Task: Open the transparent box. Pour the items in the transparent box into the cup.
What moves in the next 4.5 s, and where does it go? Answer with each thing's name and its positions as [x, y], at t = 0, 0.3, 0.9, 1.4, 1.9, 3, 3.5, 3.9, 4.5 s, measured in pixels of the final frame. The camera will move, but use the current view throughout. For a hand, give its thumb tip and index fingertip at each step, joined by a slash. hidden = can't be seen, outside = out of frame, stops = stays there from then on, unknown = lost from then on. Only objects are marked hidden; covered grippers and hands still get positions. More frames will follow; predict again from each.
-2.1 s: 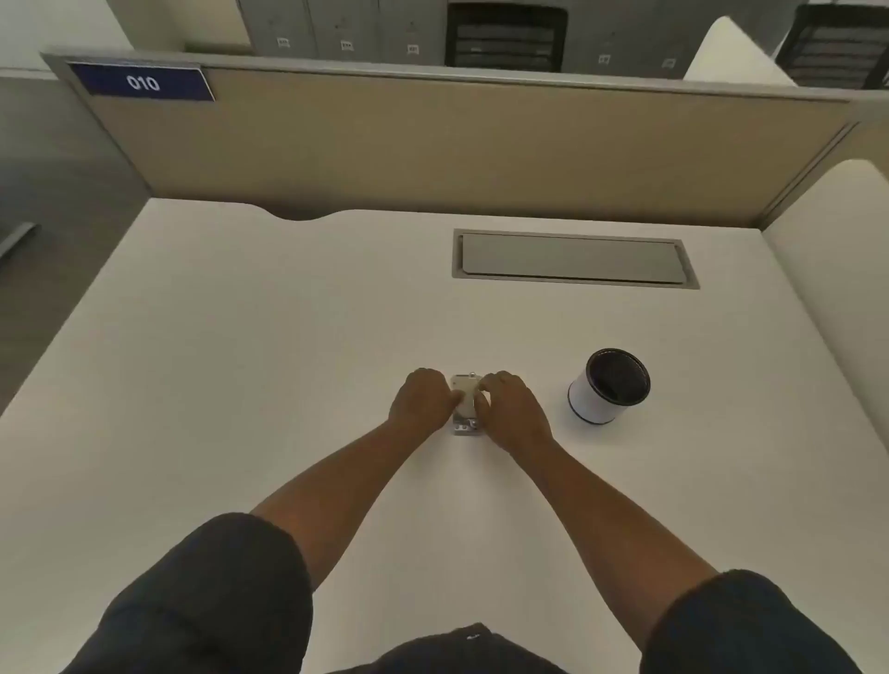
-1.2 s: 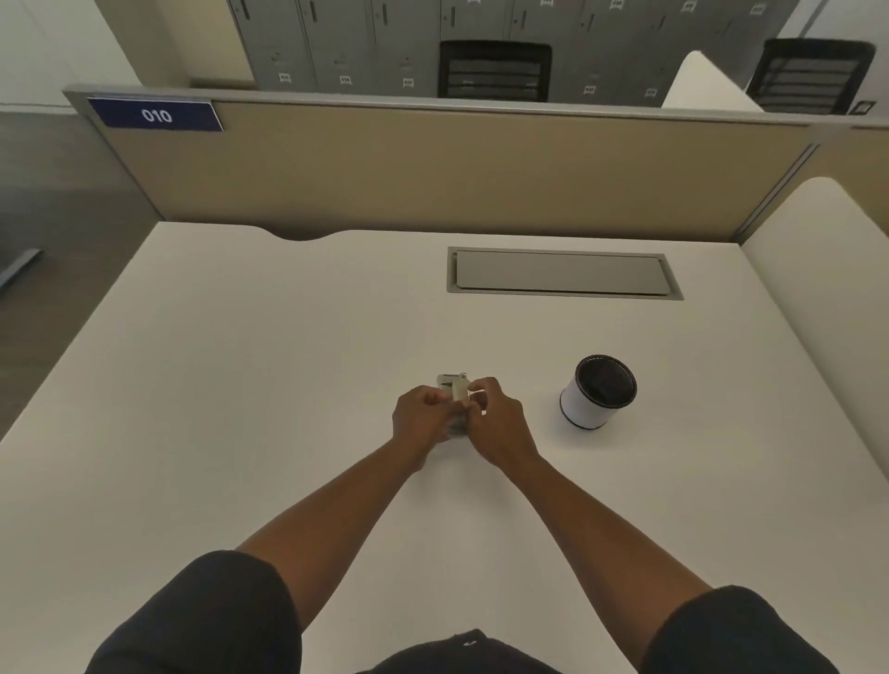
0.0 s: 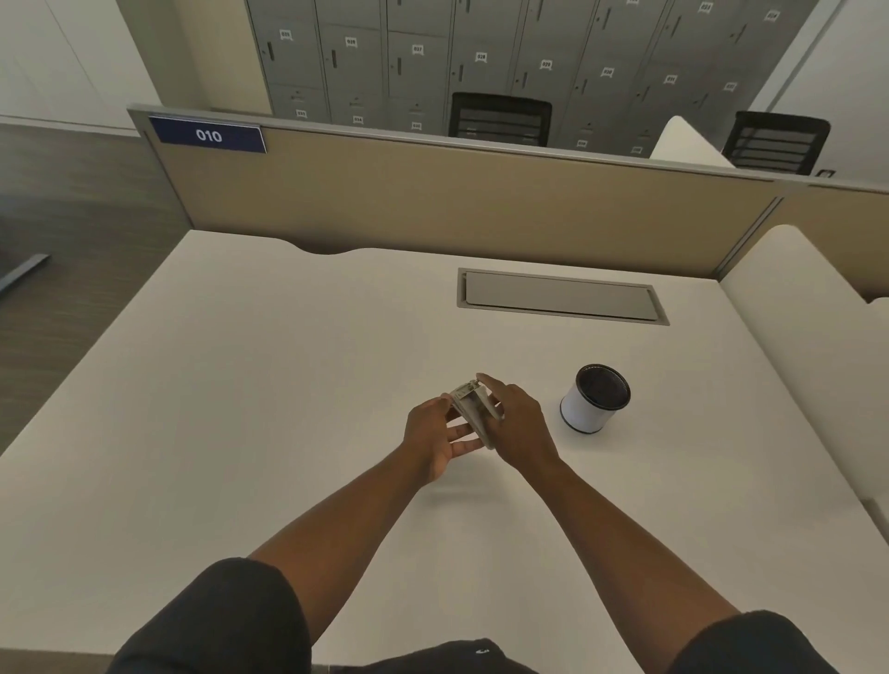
grey metal hole punch: [474, 410] [478, 405] [470, 397] [468, 395] [468, 397] [504, 382] [513, 386] [501, 400] [491, 412]
transparent plastic box: [464, 416] [467, 412] [461, 403] [460, 402] [462, 405] [471, 399] [465, 400] [460, 388] [471, 390]
left hand: [449, 399]/[472, 401] [471, 398]/[486, 398] [475, 432]/[487, 398] [470, 425]/[482, 392] [472, 424]/[481, 395] [468, 408]/[480, 394] [459, 407]/[472, 393] [456, 396]/[468, 384] [457, 399]/[475, 387]
right hand: [483, 405]/[478, 376] [482, 398]/[484, 370] [475, 394]/[471, 366] [475, 388]/[473, 358] [474, 389]/[472, 361] [516, 384]/[505, 367] [518, 393]/[518, 363] [499, 410]/[502, 387] [469, 430]/[487, 397]

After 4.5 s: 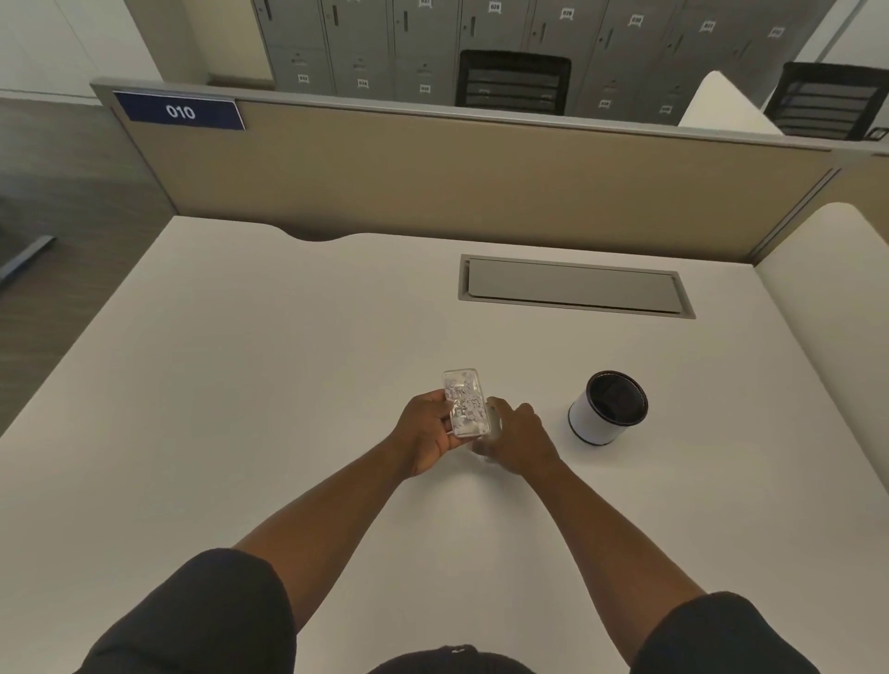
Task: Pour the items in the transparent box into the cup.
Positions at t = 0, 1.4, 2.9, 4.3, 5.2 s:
grey metal hole punch: [490, 425] [509, 440] stops
transparent plastic box: [467, 403] [636, 367] [631, 384] [639, 386] [605, 373]
left hand: [451, 414]/[471, 400] [612, 369]/[613, 380] [604, 373]/[607, 385] [611, 401]/[624, 373] [586, 378]/[591, 376]
right hand: [465, 446]/[487, 406] [661, 375]/[651, 375] [658, 389]/[650, 382] [668, 392]/[661, 395] [632, 387]/[627, 375]

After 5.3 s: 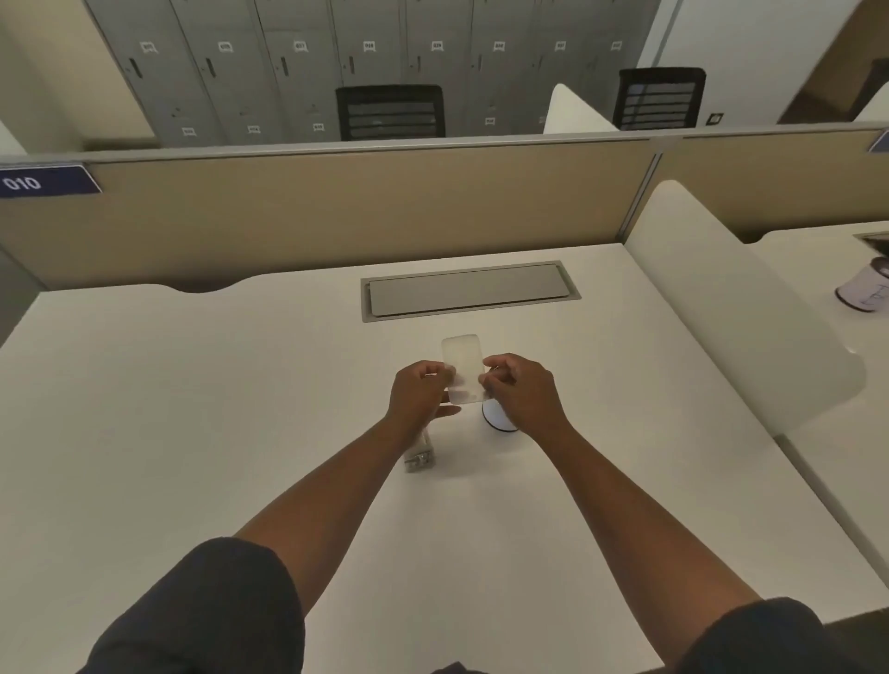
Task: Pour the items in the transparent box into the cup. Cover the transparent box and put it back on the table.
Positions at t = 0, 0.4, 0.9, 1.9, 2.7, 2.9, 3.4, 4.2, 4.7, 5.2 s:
grey metal hole punch: [420, 450] [420, 450] [398, 433] [385, 421] [384, 430] [378, 433] [363, 434] [351, 418] [357, 422] [367, 423]
transparent plastic box: [464, 368] [377, 402] [338, 430] [352, 443] [366, 441] [367, 443] [358, 442] [351, 426] [357, 432] [366, 401]
left hand: [451, 371]/[454, 374] [371, 411]/[371, 405] [334, 437]/[335, 422] [342, 444]/[351, 427] [368, 444]/[379, 431] [367, 444]/[385, 432] [355, 433]/[372, 427] [342, 429]/[351, 418] [349, 432]/[357, 417] [334, 415]/[342, 412]
right hand: [487, 377]/[485, 366] [406, 407]/[406, 403] [395, 443]/[418, 423] [395, 409]/[389, 425] [391, 415]/[390, 408] [387, 414]/[391, 405] [364, 424]/[378, 411] [375, 437]/[376, 439] [391, 419]/[384, 422] [402, 405]/[394, 400]

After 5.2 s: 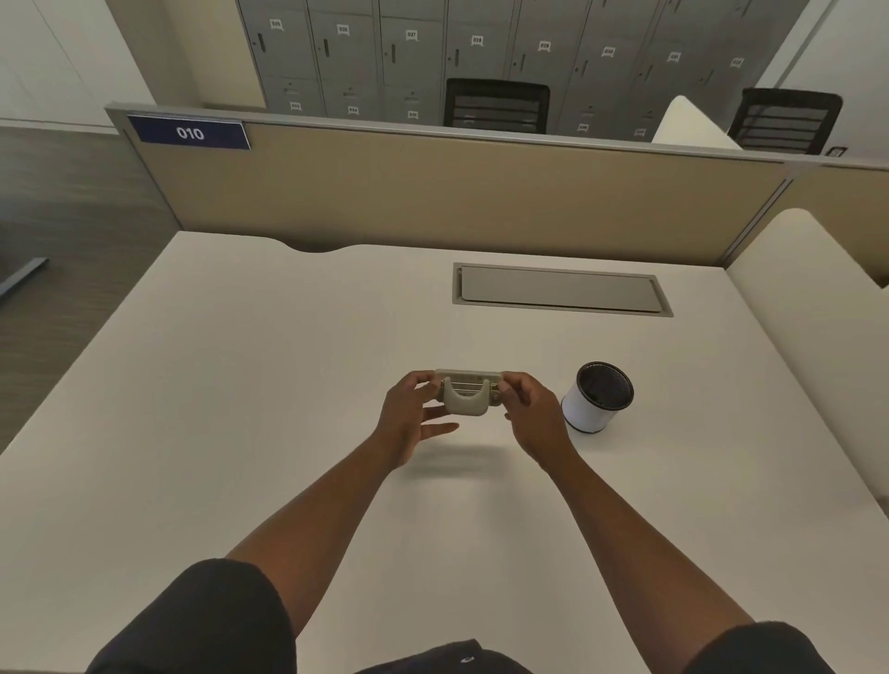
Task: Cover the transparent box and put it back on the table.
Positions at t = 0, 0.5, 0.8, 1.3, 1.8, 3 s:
transparent plastic box: [469, 374] [470, 377] [471, 379] [465, 382] [473, 419] [476, 403]
left hand: [439, 381]/[446, 380] [440, 381]/[447, 377] [438, 382]/[445, 379] [433, 383]/[439, 381] [450, 403]/[450, 403] [457, 399]/[452, 409]
right hand: [503, 384]/[494, 378] [507, 384]/[500, 378] [504, 389]/[498, 382] [498, 386]/[489, 387] [499, 394]/[490, 402] [481, 414]/[485, 440]

